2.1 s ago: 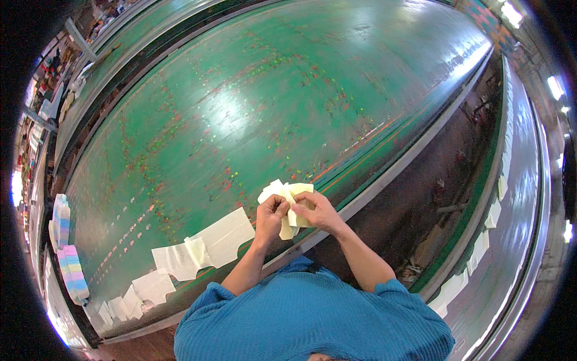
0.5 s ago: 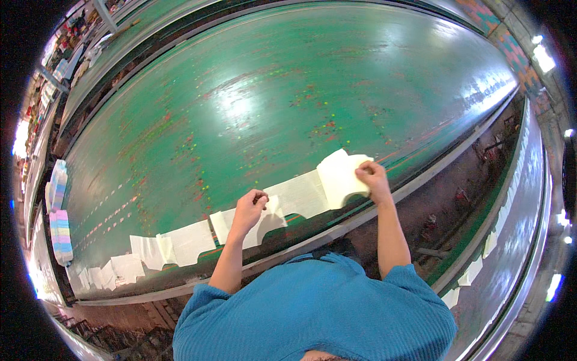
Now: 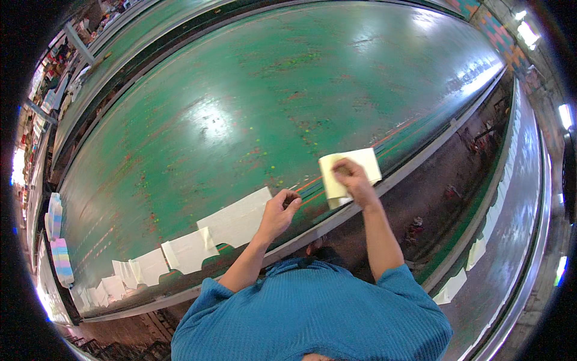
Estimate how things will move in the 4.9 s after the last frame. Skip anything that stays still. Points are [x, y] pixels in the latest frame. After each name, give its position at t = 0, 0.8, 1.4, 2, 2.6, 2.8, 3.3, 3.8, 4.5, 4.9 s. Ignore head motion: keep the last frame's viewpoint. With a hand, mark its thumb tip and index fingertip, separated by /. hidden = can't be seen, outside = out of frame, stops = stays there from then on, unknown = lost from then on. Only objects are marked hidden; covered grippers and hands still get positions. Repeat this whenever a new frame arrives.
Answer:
stack of pale yellow fabric pieces: [350, 173] [348, 175] [351, 177] [359, 171] [385, 139] [374, 146] [430, 115] [415, 121] [422, 119] [425, 117]
pale yellow fabric piece: hidden hidden [336, 183] [320, 186] [295, 177] [305, 185] stops
pale yellow fabric piece: hidden hidden hidden hidden hidden [347, 163] [376, 150] stops
left hand: [298, 201]/[296, 199] [335, 186]/[334, 188] [338, 188]/[334, 187] [309, 188]/[303, 187] [300, 174]/[297, 176] [328, 169]/[325, 170] [358, 142]/[355, 144] [409, 136]/[401, 138] [420, 123]/[420, 125] [422, 123]/[423, 126]
right hand: [336, 174]/[335, 169] [346, 185]/[345, 173] [347, 184]/[345, 183] [373, 160]/[367, 158] [370, 151]/[365, 148] [355, 166]/[349, 160] [440, 111]/[440, 110] [405, 133]/[402, 132] [426, 119]/[421, 114] [435, 119]/[430, 118]

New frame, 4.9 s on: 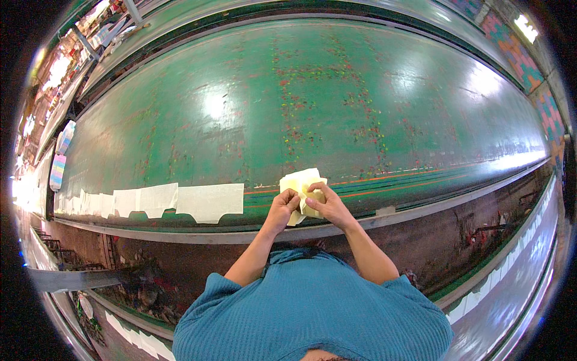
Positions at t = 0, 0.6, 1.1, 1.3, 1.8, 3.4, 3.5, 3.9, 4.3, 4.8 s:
stack of pale yellow fabric pieces: [302, 190] [367, 177] [353, 179] [361, 178] [386, 187] [475, 164] [467, 165] [453, 166] [479, 162] [485, 164]
pale yellow fabric piece: hidden hidden hidden hidden hidden [408, 157] [409, 161] [398, 176] stops
left hand: [298, 197]/[299, 200] [223, 184]/[229, 178] [289, 182]/[291, 181] [288, 189]/[290, 186] [370, 201]/[365, 197] [405, 151]/[404, 154] [410, 156]/[408, 159] [406, 174]/[405, 172] [450, 165]/[448, 165] [486, 170]/[484, 170]
right hand: [307, 199]/[310, 194] [402, 167]/[393, 160] [321, 185]/[321, 178] [348, 182]/[346, 178] [395, 195]/[397, 184] [471, 162]/[467, 158] [459, 162]/[456, 160] [457, 166]/[456, 166] [484, 163]/[484, 159] [492, 169]/[490, 160]

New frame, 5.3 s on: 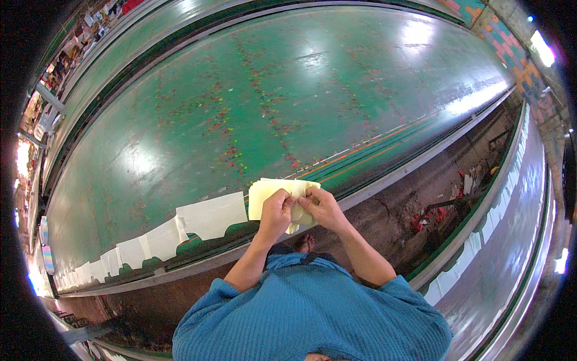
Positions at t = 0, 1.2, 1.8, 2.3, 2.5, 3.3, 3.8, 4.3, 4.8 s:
stack of pale yellow fabric pieces: [279, 199] [363, 148] [396, 135] [397, 135] [396, 135] [405, 131] [451, 97] [423, 117] [450, 115]
left hand: [291, 198]/[289, 201] [298, 163]/[297, 163] [388, 144]/[378, 140] [384, 138]/[384, 142] [386, 135]/[385, 140] [406, 133]/[404, 133] [380, 114]/[378, 111] [399, 134]/[392, 128] [433, 124]/[430, 124]
right hand: [302, 198]/[302, 196] [377, 140]/[374, 141] [391, 129]/[383, 126] [393, 133]/[389, 130] [389, 135]/[387, 135] [411, 134]/[408, 132] [460, 93]/[453, 89] [412, 122]/[407, 119] [457, 116]/[456, 114]

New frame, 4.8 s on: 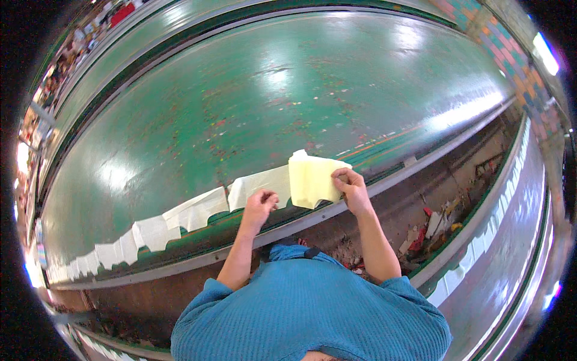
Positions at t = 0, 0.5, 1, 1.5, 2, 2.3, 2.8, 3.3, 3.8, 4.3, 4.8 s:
stack of pale yellow fabric pieces: [316, 180] [324, 175] [331, 166] [429, 108] [388, 135] [416, 120] [425, 116] [435, 119] [435, 120] [454, 115] [451, 119]
pale yellow fabric piece: hidden hidden hidden [290, 159] [318, 166] stops
pale yellow fabric piece: hidden hidden hidden hidden [355, 151] [381, 141] stops
left hand: [276, 197]/[275, 197] [337, 187]/[331, 185] [343, 158]/[342, 164] [287, 133]/[287, 130] [340, 148]/[340, 146] [356, 136]/[356, 137] [436, 123]/[431, 124] [440, 121]/[439, 126] [443, 122]/[441, 125] [440, 111]/[439, 116] [437, 112]/[436, 114]
right hand: [334, 180]/[332, 176] [343, 187]/[346, 167] [354, 162]/[354, 167] [432, 108]/[428, 109] [375, 141]/[373, 142] [427, 114]/[427, 116] [437, 119]/[433, 116] [446, 123]/[443, 122] [446, 122]/[443, 123] [456, 113]/[453, 116] [455, 111]/[453, 113]

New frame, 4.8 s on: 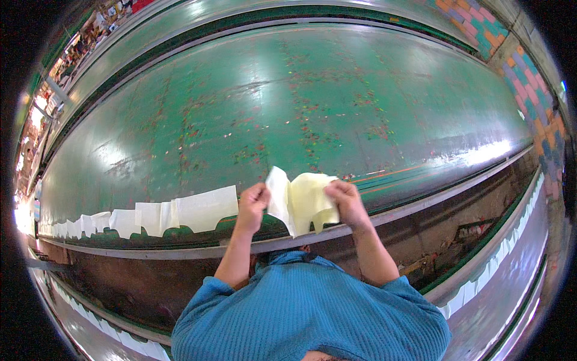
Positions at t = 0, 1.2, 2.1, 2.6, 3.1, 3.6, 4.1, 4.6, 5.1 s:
stack of pale yellow fabric pieces: [314, 200] [395, 181] [402, 185] [417, 175] [471, 146] [433, 158] [467, 154] [466, 160] [467, 158]
pale yellow fabric piece: [279, 199] [262, 197] [262, 197] [262, 197] [262, 197] [262, 197] hidden hidden hidden
pale yellow fabric piece: hidden hidden hidden [400, 182] [367, 141] [386, 162] stops
left hand: [268, 190]/[270, 193] [288, 187]/[292, 185] [398, 177]/[393, 181] [405, 167]/[404, 169] [373, 132]/[371, 129] [409, 157]/[408, 155] [476, 163]/[471, 161] [469, 161]/[466, 163] [472, 156]/[470, 157]
right hand: [330, 187]/[327, 190] [420, 184]/[424, 184] [407, 175]/[407, 161] [423, 169]/[420, 168] [474, 141]/[470, 137] [434, 150]/[430, 152] [475, 159]/[472, 153] [475, 162]/[473, 159] [475, 159]/[473, 161]

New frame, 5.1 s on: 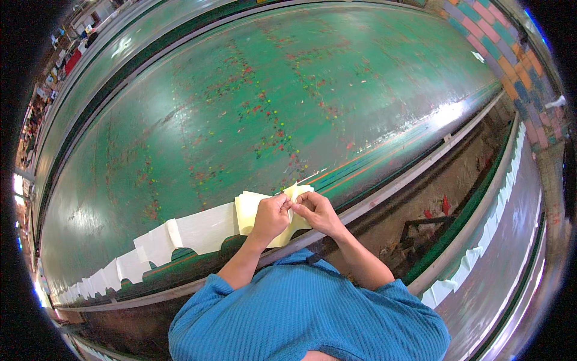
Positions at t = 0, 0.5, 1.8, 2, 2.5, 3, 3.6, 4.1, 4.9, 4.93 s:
stack of pale yellow fabric pieces: [269, 213] [359, 162] [411, 119] [400, 134] [405, 133] [414, 130] [450, 100] [438, 115] [451, 115] [451, 114]
pale yellow fabric piece: hidden [260, 205] [268, 197] stops
pale yellow fabric piece: hidden hidden hidden hidden hidden [397, 141] [374, 122] [381, 138] stops
left hand: [290, 201]/[288, 203] [215, 201]/[220, 191] [347, 165]/[347, 165] [380, 148]/[374, 150] [402, 133]/[398, 138] [409, 129]/[406, 134] [390, 108]/[388, 112] [410, 123]/[410, 124] [451, 119]/[450, 121] [451, 117]/[450, 120]
right hand: [295, 206]/[299, 206] [389, 140]/[378, 137] [413, 113]/[412, 111] [390, 132]/[386, 129] [411, 128]/[406, 118] [420, 122]/[416, 125] [439, 95]/[437, 98] [444, 111]/[440, 114] [460, 118]/[457, 112] [461, 117]/[458, 112]

